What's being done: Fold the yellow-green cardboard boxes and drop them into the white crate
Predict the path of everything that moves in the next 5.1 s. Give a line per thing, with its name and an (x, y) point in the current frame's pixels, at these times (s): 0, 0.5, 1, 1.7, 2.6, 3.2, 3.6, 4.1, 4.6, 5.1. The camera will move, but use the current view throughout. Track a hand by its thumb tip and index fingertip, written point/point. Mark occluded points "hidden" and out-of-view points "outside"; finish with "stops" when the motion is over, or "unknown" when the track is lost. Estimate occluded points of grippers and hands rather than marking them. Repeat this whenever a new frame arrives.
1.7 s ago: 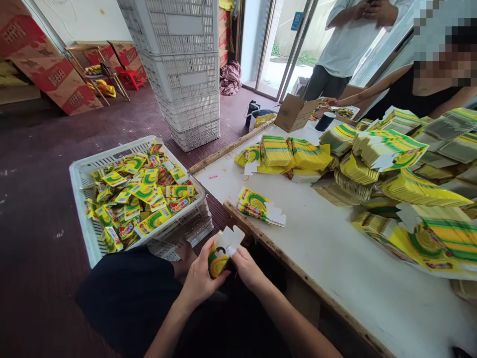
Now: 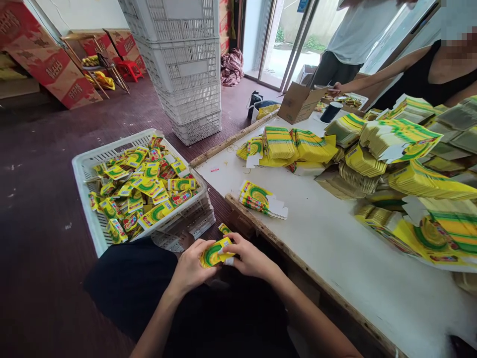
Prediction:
yellow-green cardboard box: (216, 253) (218, 239) (215, 235) (189, 206) hidden hidden hidden hidden hidden hidden
yellow-green cardboard box: hidden hidden (256, 196) (256, 196) (201, 235) (216, 233) (221, 239) (224, 249) (218, 242) (218, 241)
left hand: (215, 263)/(218, 245) (216, 250)/(206, 228) (213, 235)/(204, 232) (183, 214)/(176, 214) (190, 232)/(208, 221) unknown
right hand: (226, 260)/(217, 256) (227, 251)/(222, 242) (227, 245)/(221, 239) (240, 229)/(245, 208) (215, 253)/(219, 233) (230, 237)/(230, 241) (230, 242)/(232, 217) (222, 254)/(215, 230) (227, 246)/(214, 236) (227, 245)/(218, 242)

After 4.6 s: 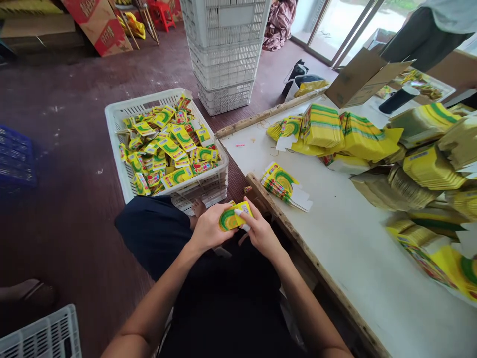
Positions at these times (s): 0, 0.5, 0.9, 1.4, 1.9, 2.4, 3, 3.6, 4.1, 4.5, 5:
yellow-green cardboard box: (235, 217) (235, 217) (235, 218) (235, 217) (228, 212) (228, 212) (163, 127) hidden hidden hidden hidden
yellow-green cardboard box: hidden hidden hidden hidden hidden (282, 182) (282, 182) (288, 179) (288, 179) (229, 196) (231, 201)
left hand: (236, 227)/(235, 208) (237, 227)/(237, 208) (236, 229)/(237, 209) (236, 227)/(236, 208) (226, 212)/(215, 202) (227, 211)/(219, 203) (189, 175)/(171, 169) (232, 204)/(231, 201) (200, 176)/(192, 165) (226, 203)/(236, 184) (219, 197)/(224, 193)
right hand: (242, 223)/(232, 210) (243, 222)/(235, 217) (244, 223)/(236, 220) (244, 221)/(234, 221) (244, 220)/(234, 216) (241, 222)/(234, 212) (287, 194)/(290, 183) (289, 192)/(294, 184) (292, 192)/(295, 186) (248, 208)/(254, 198) (235, 211)/(236, 207)

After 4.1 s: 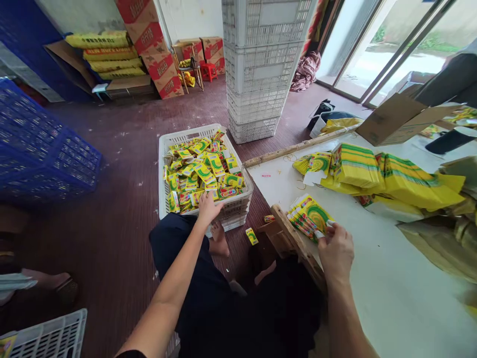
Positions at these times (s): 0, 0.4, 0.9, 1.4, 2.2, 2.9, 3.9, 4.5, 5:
yellow-green cardboard box: (316, 217) (254, 227) (255, 233) (259, 239) (257, 243) (256, 234) (255, 235) (258, 237) hidden
left hand: (225, 201)/(219, 191) (253, 236)/(261, 215) (246, 228)/(248, 224) (260, 262)/(257, 228) (256, 259)/(258, 233) (251, 235)/(240, 224) (259, 234)/(252, 233) (258, 234)/(252, 232) (235, 213)/(227, 206)
right hand: (321, 232)/(324, 225) (272, 244)/(279, 233) (258, 245)/(260, 240) (266, 250)/(260, 244) (260, 248)/(256, 228) (266, 245)/(262, 233) (266, 248)/(259, 237) (265, 247)/(277, 226) (322, 237)/(323, 223)

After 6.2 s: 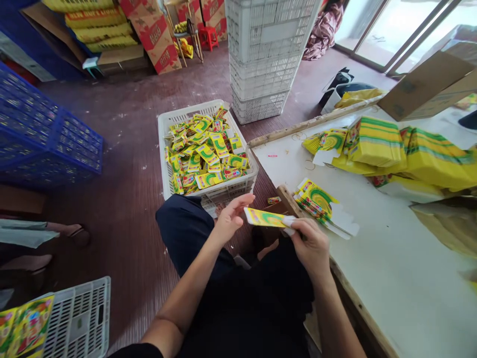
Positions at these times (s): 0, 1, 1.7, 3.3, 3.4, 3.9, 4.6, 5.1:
yellow-green cardboard box: (267, 219) (262, 233) (260, 226) hidden hidden hidden hidden hidden
yellow-green cardboard box: hidden hidden (312, 201) (321, 205) (280, 212) (257, 216) (271, 226) (269, 230)
left hand: (250, 225)/(256, 201) (272, 251)/(273, 219) (260, 223)/(250, 211) (273, 229)/(267, 210) (273, 230)/(273, 207) (257, 213)/(260, 207) (274, 247)/(268, 215) (263, 248)/(269, 225)
right hand: (285, 226)/(281, 228) (265, 239)/(259, 221) (271, 233)/(266, 223) (303, 220)/(328, 204) (281, 227)/(302, 209) (266, 232)/(270, 222) (278, 235)/(282, 213) (269, 225)/(260, 209)

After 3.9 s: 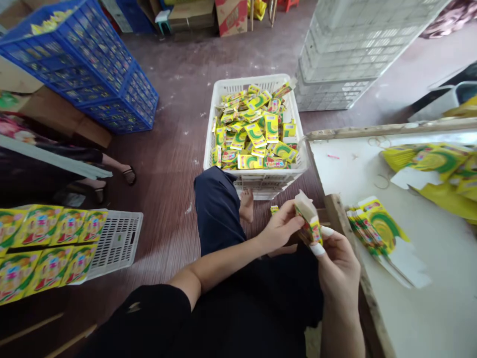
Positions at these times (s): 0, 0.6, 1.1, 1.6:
yellow-green cardboard box: (308, 221) (319, 236) (312, 239) (310, 230)
left hand: (310, 217)/(309, 211) (309, 257)/(311, 222) (293, 252)/(308, 232) (300, 230)/(284, 212)
right hand: (306, 239)/(313, 231) (320, 248)/(338, 228) (314, 234)/(303, 212) (316, 237)/(340, 217)

